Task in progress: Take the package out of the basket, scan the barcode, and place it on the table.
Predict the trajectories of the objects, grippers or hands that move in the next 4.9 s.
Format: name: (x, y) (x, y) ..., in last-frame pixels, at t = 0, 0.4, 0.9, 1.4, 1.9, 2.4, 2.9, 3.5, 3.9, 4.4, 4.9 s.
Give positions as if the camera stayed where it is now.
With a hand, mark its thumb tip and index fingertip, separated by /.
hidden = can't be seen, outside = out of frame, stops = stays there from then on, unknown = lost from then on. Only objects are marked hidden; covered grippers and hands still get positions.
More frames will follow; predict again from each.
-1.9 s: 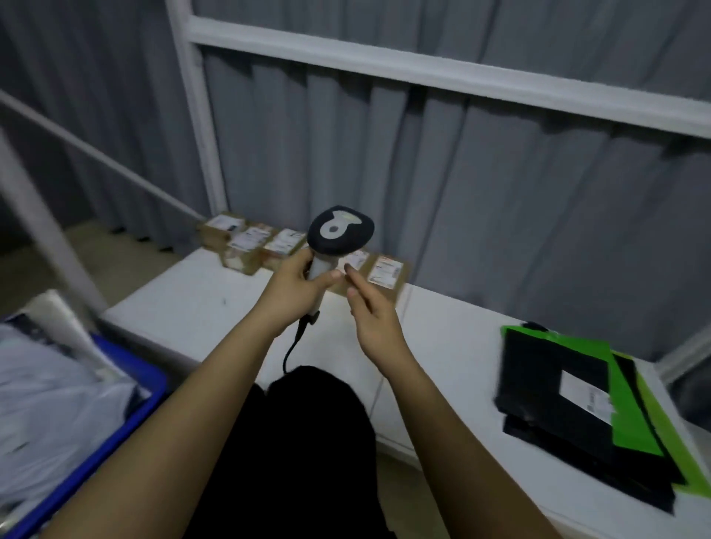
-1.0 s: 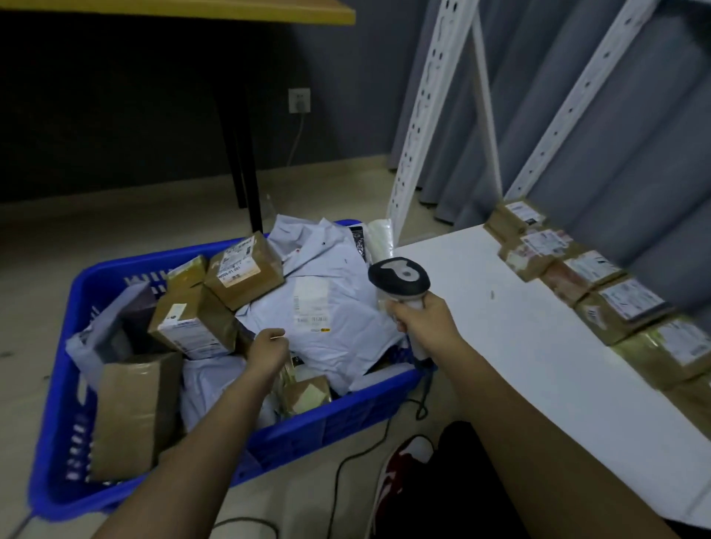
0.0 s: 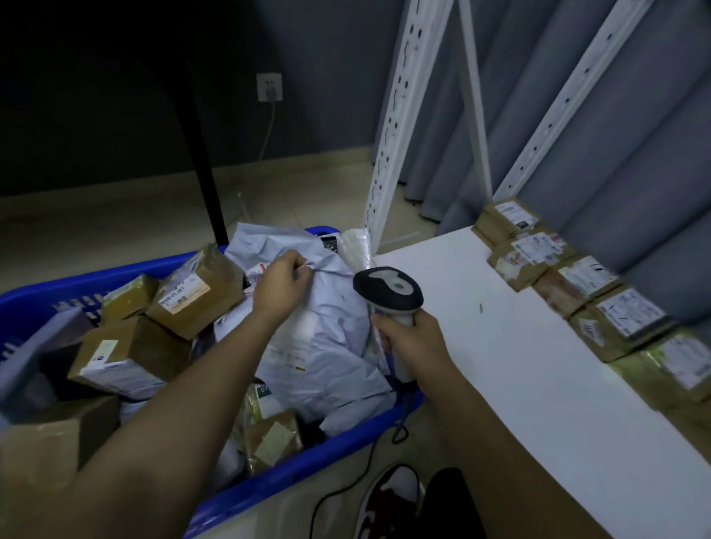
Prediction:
handheld barcode scanner: (392, 306) (585, 306) outside (673, 436) (664, 478) (710, 507) (655, 406) (595, 339) (664, 367) outside outside
large pale gray poly mailer: (322, 339) (424, 304) outside (550, 413) (568, 441) (568, 441) (568, 441) (540, 421) (626, 434) outside outside
left hand: (306, 266)/(300, 276) (474, 199)/(461, 212) outside (577, 343)/(563, 301) (578, 403)/(575, 383) (572, 410)/(572, 396) (674, 427)/(648, 428) (607, 364)/(593, 344) (678, 395)/(659, 375) outside outside
right hand: (374, 315)/(382, 321) (552, 304)/(550, 305) outside (647, 428)/(640, 423) (631, 479)/(642, 492) (666, 510)/(694, 531) (618, 452)/(622, 407) (579, 460)/(658, 491) (684, 422)/(676, 405) outside outside

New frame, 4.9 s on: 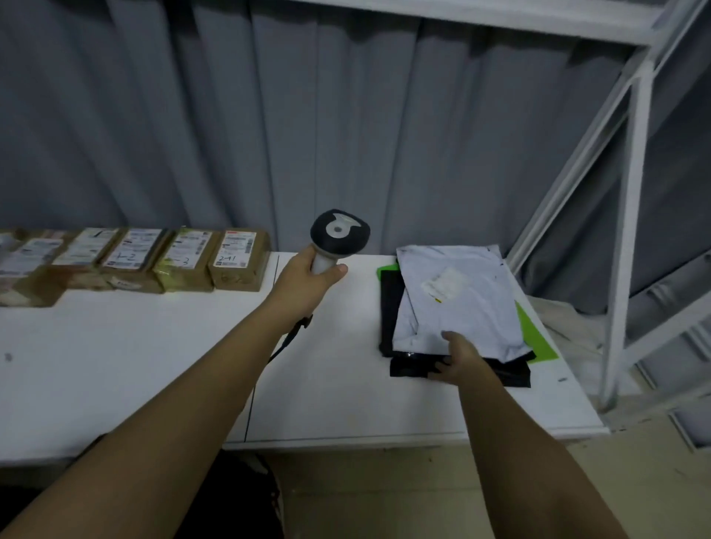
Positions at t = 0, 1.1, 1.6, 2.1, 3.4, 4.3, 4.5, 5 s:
handheld barcode scanner: (334, 242) outside outside outside (79, 284) (122, 299) (122, 326) (114, 335)
large pale gray poly mailer: (455, 298) hidden hidden hidden hidden (410, 321) stops
clear bag with dark clothing: outside outside outside outside outside (44, 367) (75, 405) (134, 396)
left hand: (344, 260)/(336, 250) outside outside outside outside outside (18, 358)/outside (99, 409)/(106, 380)
right hand: (439, 331)/(445, 344) outside outside outside (52, 302)/(69, 293) (101, 319)/(106, 319) (110, 347)/(113, 348) (106, 353)/(108, 357)

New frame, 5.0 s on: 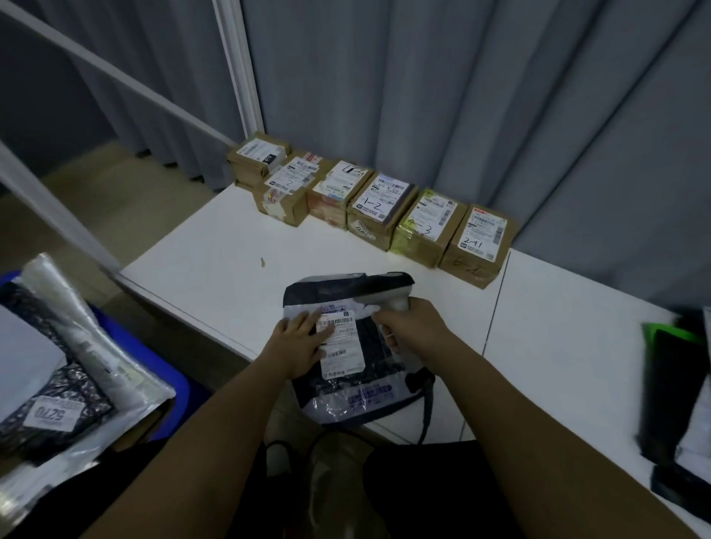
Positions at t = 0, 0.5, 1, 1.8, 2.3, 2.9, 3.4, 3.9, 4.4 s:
handheld barcode scanner: (391, 302) (393, 303) (394, 303) (378, 285) (322, 259) (420, 267) outside outside (284, 260)
clear bag with dark clothing: (350, 347) (350, 350) (344, 354) (344, 359) (349, 347) (385, 334) outside outside outside
left hand: (325, 347)/(332, 320) (297, 312)/(302, 302) (292, 310)/(296, 307) (328, 299)/(333, 307) (337, 280)/(336, 272) (428, 290)/(421, 269) outside outside (308, 355)/(340, 262)
right hand: (376, 316)/(382, 325) (373, 314)/(379, 325) (375, 328)/(383, 331) (366, 318)/(375, 295) (380, 311)/(387, 293) (434, 336)/(431, 317) outside outside (288, 353)/(262, 306)

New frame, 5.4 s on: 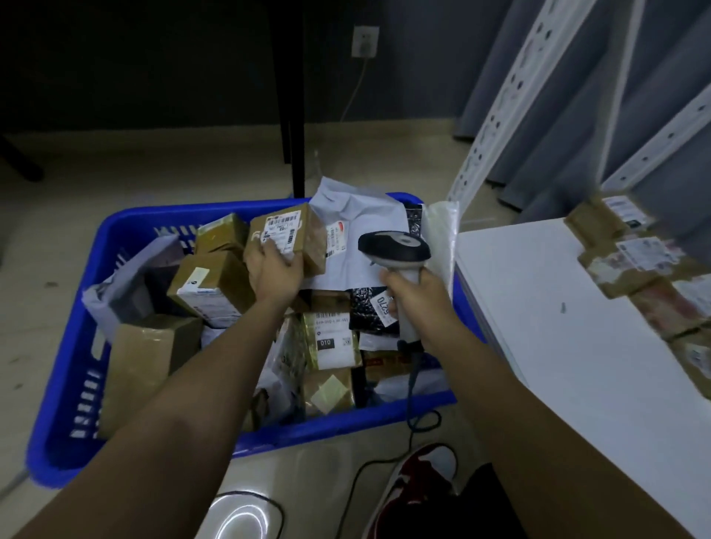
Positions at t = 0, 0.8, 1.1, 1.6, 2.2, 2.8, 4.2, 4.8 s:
handheld barcode scanner: (399, 262) (401, 250) (466, 242) outside outside outside outside outside
small cardboard box with white label: (289, 239) (319, 234) (350, 231) outside outside outside outside outside
left hand: (296, 251)/(271, 240) (310, 244)/(282, 243) (351, 246)/(299, 219) (672, 309)/(623, 260) outside/(694, 344) outside/(696, 364) outside outside
right hand: (383, 272)/(386, 273) (382, 252)/(383, 259) (450, 240)/(449, 247) outside outside outside outside outside

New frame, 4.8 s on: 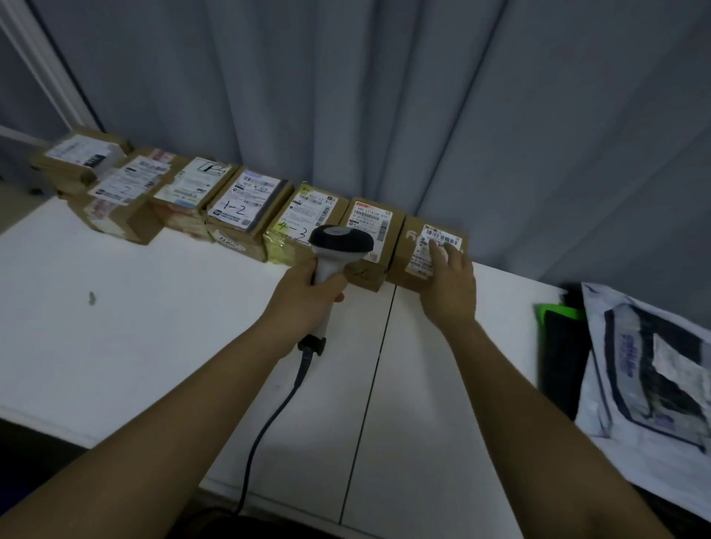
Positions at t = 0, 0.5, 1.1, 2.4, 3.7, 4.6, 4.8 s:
handheld barcode scanner: (336, 258) (100, 273) hidden outside (181, 311) (330, 290) (615, 389)
gray poly mailer with red-marked label: outside outside outside outside (33, 432) (343, 500) outside
left hand: (340, 274)/(345, 273) (121, 313)/(149, 284) unknown
right hand: (430, 280)/(434, 242) (147, 310)/(87, 321) unknown

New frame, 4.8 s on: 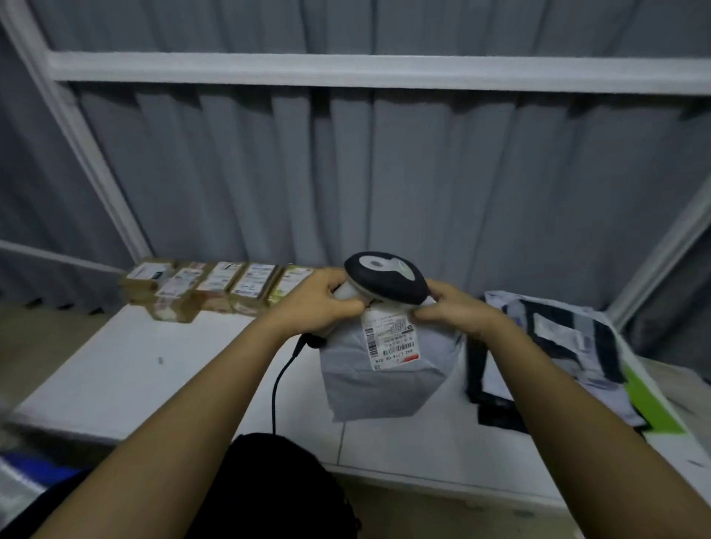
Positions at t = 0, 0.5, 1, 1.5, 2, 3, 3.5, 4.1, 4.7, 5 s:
handheld barcode scanner: (378, 283) (489, 300) (507, 343) (475, 311) (430, 309) outside outside outside (2, 434) (82, 346)
gray poly mailer with red-marked label: (387, 358) (534, 404) (540, 434) (592, 343) (588, 360) hidden hidden hidden hidden hidden
left hand: (366, 303)/(366, 298) (485, 312)/(484, 306) (500, 357)/(501, 356) (473, 328)/(472, 328) (430, 322)/(431, 320) outside outside outside outside outside
right hand: (408, 320)/(395, 291) (562, 378)/(572, 372) (597, 431)/(593, 436) (598, 369)/(601, 363) (453, 354)/(448, 339) outside outside outside outside (56, 369)/(70, 363)

